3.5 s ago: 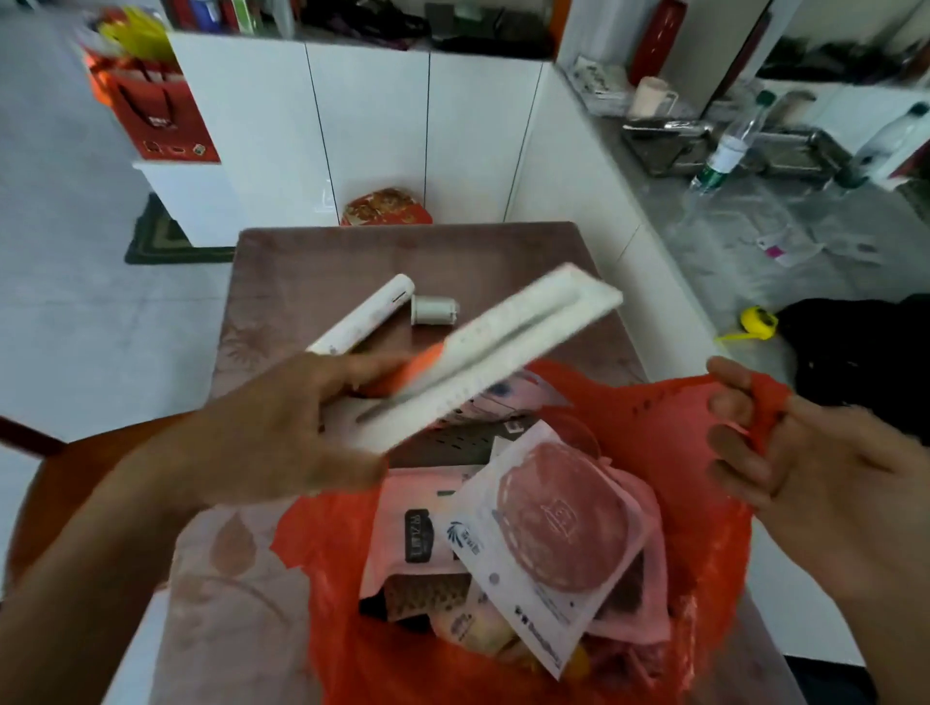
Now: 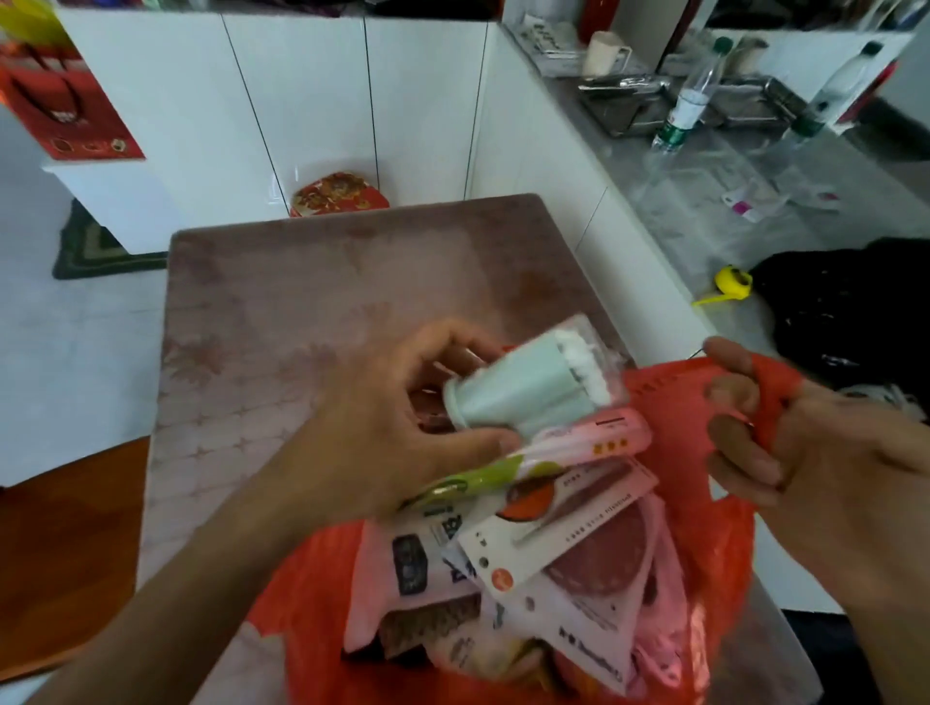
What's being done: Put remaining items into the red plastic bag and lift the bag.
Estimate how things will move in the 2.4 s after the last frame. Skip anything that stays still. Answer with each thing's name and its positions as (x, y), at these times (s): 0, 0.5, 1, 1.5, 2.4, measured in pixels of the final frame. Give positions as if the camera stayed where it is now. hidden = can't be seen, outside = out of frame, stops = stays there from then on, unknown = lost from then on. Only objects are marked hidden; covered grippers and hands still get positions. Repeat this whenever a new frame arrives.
red plastic bag: hidden (605, 683) (581, 617) (477, 357) (464, 357)
orange-handled knife in white card package: (557, 520) (557, 520) (524, 427) (488, 325) (516, 342)
roll of plastic wrap with green and white label: (526, 462) (526, 462) (521, 439) (453, 277) (453, 280)
small pale green cylindrical container: hidden (634, 563) (631, 542) hidden hidden

